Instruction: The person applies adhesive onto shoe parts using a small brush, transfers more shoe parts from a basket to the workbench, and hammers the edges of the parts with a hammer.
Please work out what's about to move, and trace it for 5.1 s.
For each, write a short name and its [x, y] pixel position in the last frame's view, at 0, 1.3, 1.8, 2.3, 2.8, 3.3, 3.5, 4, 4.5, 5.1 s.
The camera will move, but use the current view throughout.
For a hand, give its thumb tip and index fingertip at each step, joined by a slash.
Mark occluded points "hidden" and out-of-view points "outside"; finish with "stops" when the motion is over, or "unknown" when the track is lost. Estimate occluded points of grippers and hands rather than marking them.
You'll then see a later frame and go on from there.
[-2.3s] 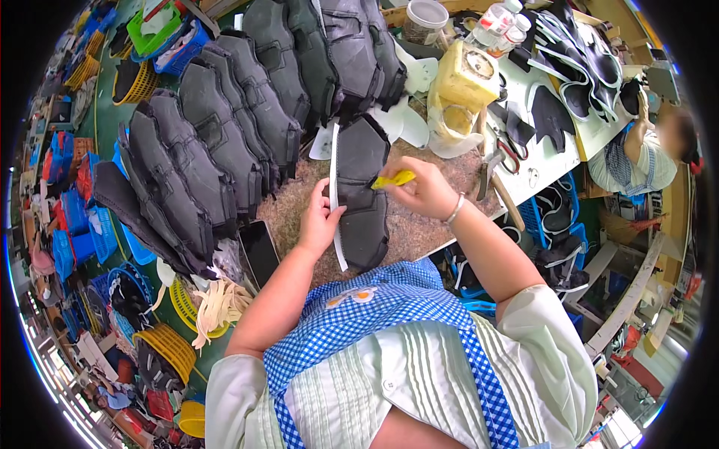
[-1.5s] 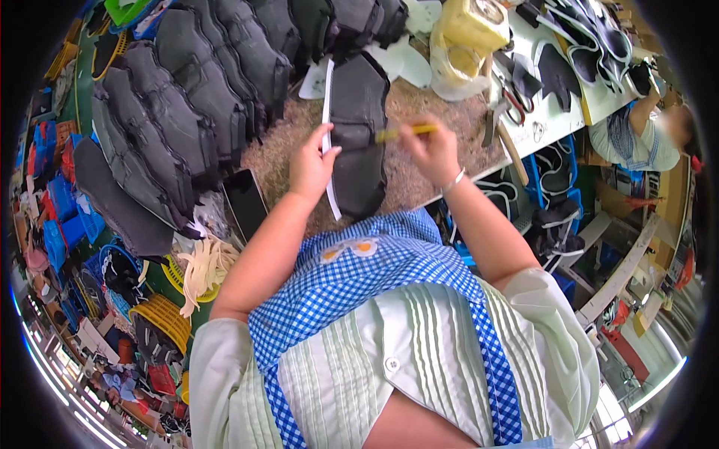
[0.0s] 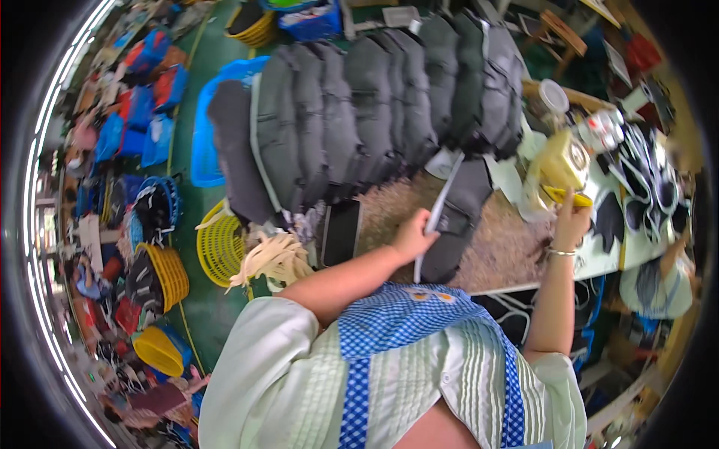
yellow glue brush: [567, 196] [547, 169] stops
blue plastic basket: hidden [463, 404] [443, 389] stops
stack of black shoe parts: hidden [464, 409] [433, 377] [445, 373] [453, 403] [434, 373] [430, 374] [411, 396] [499, 395] [420, 203]
black shoe part with white edge: [455, 219] [286, 128] stops
left hand: [437, 234]/[433, 220] [205, 90]/[207, 73] [546, 250]/[562, 237] [437, 395]/[443, 383] [424, 414]/[454, 407] [466, 378]/[480, 358] [449, 371]/[464, 360] [424, 402]/[437, 398] [461, 410]/[481, 404] [391, 232]/[393, 211]
right hand: [568, 191]/[574, 195] [527, 393]/[534, 398] [405, 411]/[390, 420] [419, 394]/[410, 391] [431, 420]/[438, 423] [393, 398]/[392, 396] [404, 401]/[403, 394] [403, 404]/[405, 393] [478, 408]/[480, 396] [455, 328]/[486, 333]

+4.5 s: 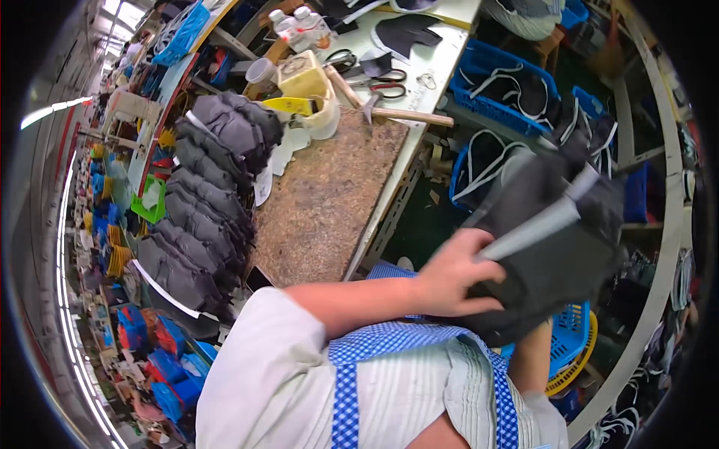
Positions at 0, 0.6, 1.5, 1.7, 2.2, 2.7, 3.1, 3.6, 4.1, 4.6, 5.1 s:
blue plastic basket: [556, 326] [556, 326] [555, 177] [513, 157] [490, 171] [335, 209] stops
stack of black shoe parts: [539, 241] [293, 218] [290, 220] [290, 220] [290, 220] [286, 226] [290, 224] [268, 225] [229, 226] [248, 217] [258, 253]
left hand: [493, 306]/[499, 277] [288, 255]/[276, 243] [267, 285]/[239, 276] [268, 336]/[241, 333] [337, 375]/[316, 370] [256, 246]/[235, 253] [276, 242]/[279, 233] [251, 265]/[243, 239] [231, 373]/[226, 360] [241, 381]/[238, 370] [233, 329]/[231, 309]
right hand: [536, 278]/[531, 265] [417, 251]/[446, 220] [510, 215]/[512, 212] [492, 189]/[492, 189] [501, 201]/[505, 199] [324, 222]/[338, 202] [315, 208]/[315, 209] [296, 176]/[286, 164] [229, 182]/[230, 155] [240, 197]/[247, 177] [254, 251]/[254, 229]

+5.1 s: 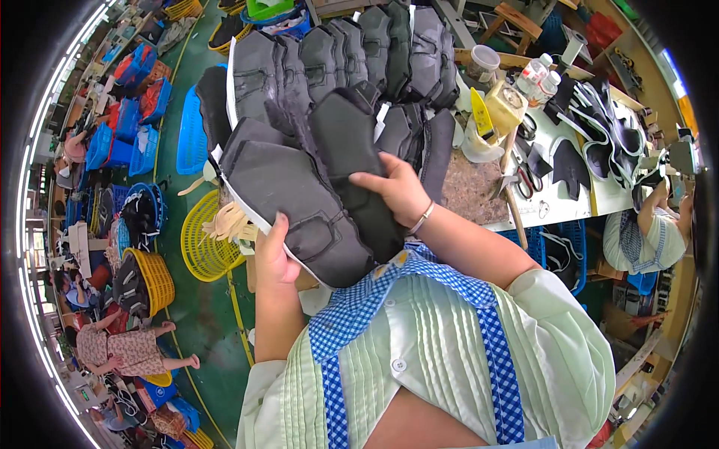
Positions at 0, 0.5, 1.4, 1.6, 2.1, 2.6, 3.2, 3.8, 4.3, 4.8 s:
yellow glue brush: [481, 113] [481, 113] [481, 113] [481, 113] [481, 113] [481, 113] [481, 113] [497, 114] [479, 140] [404, 95]
stack of black shoe parts: [354, 180] [350, 166] [382, 150] [360, 164] [330, 153] [395, 163] [401, 157] stops
black shoe part with white edge: hidden hidden hidden hidden hidden [384, 159] [368, 164] [366, 169] [377, 164] [375, 166]
left hand: [280, 215]/[282, 189] [284, 191]/[298, 169] [244, 251]/[249, 229] [238, 265]/[238, 246] [171, 312]/[172, 286] [367, 152]/[357, 141] [363, 170]/[335, 159] [354, 178]/[322, 158] [376, 177]/[361, 156] [380, 178]/[362, 156]
right hand: [355, 177]/[364, 155] [344, 189]/[349, 166] [309, 200]/[309, 184] [329, 159]/[320, 148] [365, 137]/[335, 129] [424, 174]/[406, 163] [382, 193]/[380, 153] [492, 125]/[500, 123] [479, 145]/[480, 137] [394, 104]/[403, 102]

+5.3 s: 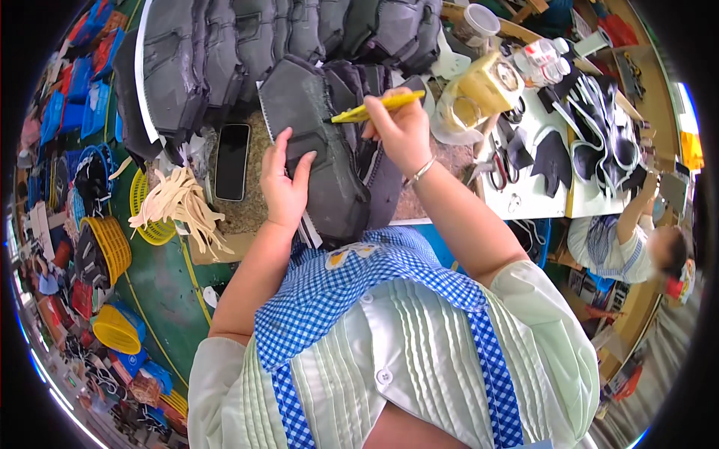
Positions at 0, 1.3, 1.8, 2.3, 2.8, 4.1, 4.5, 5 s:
yellow glue brush: [376, 108] [356, 146] [370, 156] [499, 132] [505, 132] [337, 196] [352, 154] [347, 177]
black shoe part with white edge: [312, 148] [322, 147] [246, 143] [149, 81] [139, 88] stops
black shoe part with white edge: hidden hidden [315, 140] [310, 147] [310, 147] [311, 151] stops
left hand: [310, 154]/[292, 130] [303, 148]/[306, 146] [213, 150]/[210, 135] [126, 79]/[135, 77] [238, 131]/[215, 106] [281, 155]/[294, 161] [280, 157]/[292, 159] [279, 156]/[290, 157]
right hand: [367, 115]/[378, 118] [339, 172]/[348, 156] [360, 161]/[347, 144] [486, 118]/[487, 124] [502, 119]/[498, 131] [333, 191]/[338, 173] [337, 171]/[346, 157] [341, 186]/[346, 174]

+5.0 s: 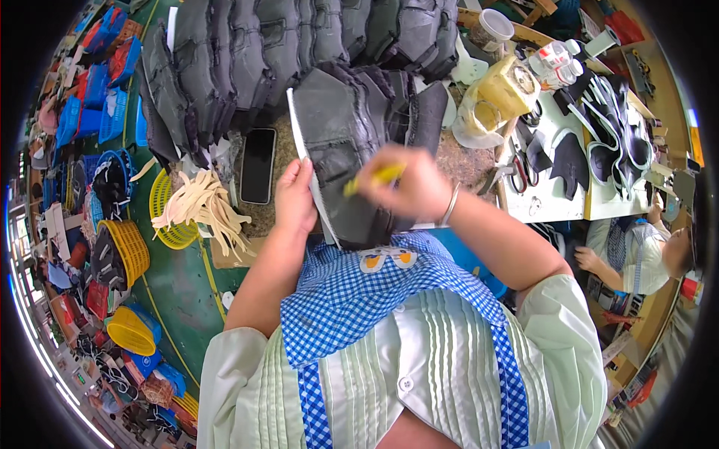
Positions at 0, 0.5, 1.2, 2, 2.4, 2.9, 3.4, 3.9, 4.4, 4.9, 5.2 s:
yellow glue brush: [375, 178] [406, 206] [394, 173] [507, 117] [494, 135] [397, 100] [409, 163] [401, 104] [372, 173] [428, 156] [386, 157]
black shoe part with white edge: [337, 157] [331, 160] [307, 168] [173, 63] stops
black shoe part with white edge: hidden hidden [349, 150] [351, 149] [342, 153] [342, 156] [338, 157] [345, 151] [347, 154] [336, 160] [297, 172]
left hand: [306, 160]/[316, 160] [304, 161]/[315, 160] [299, 170]/[313, 159] [221, 70]/[213, 63] [333, 163]/[325, 164] [332, 155]/[324, 158] [325, 155]/[321, 156] [329, 150]/[327, 153] [324, 148]/[329, 159] [322, 163]/[322, 156] [274, 193]/[280, 163]
right hand: [370, 186]/[374, 176] [403, 204]/[406, 196] [392, 178]/[380, 154] [497, 113]/[505, 120] [496, 121]/[492, 129] [393, 82]/[400, 87] [404, 149]/[413, 159] [393, 110]/[395, 105] [364, 182]/[371, 167] [405, 140]/[412, 139] [391, 166]/[369, 151]

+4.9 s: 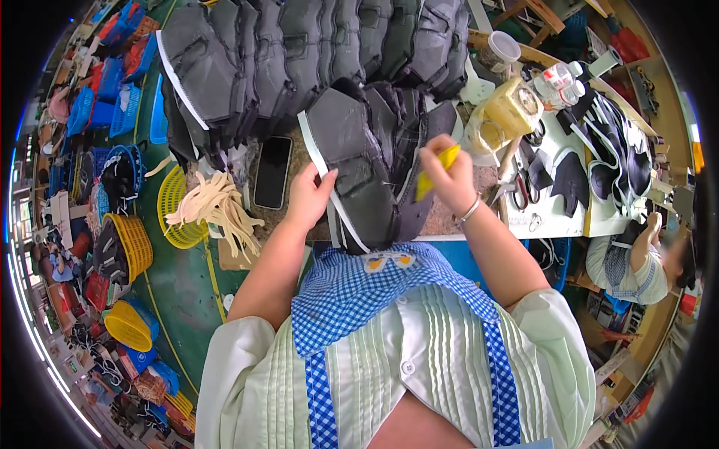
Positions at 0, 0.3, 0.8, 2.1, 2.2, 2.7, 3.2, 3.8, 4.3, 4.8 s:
yellow glue brush: [435, 171] [396, 171] [446, 179] [414, 140] [409, 149] [409, 214] [402, 222] [376, 199] [420, 200] [436, 211]
black shoe part with white edge: [348, 171] [312, 180] [306, 37] [351, 64] stops
black shoe part with white edge: hidden [369, 148] [369, 166] [365, 171] [363, 170] [362, 169] [363, 169] [361, 169] stops
left hand: [336, 173]/[335, 167] [289, 198]/[297, 170] [270, 33]/[249, 7] [352, 172]/[340, 170] [351, 172]/[341, 170] [349, 168]/[346, 160] [349, 170]/[345, 165] [339, 166]/[339, 168] [336, 164]/[334, 164] [334, 169]/[336, 174]
right hand: [414, 155]/[421, 154] [400, 179]/[380, 164] [427, 175]/[430, 169] [412, 141]/[416, 140] [407, 152]/[414, 151] [409, 203]/[414, 204] [397, 214]/[406, 207] [374, 192]/[383, 184] [414, 205]/[416, 207] [437, 207]/[440, 208]

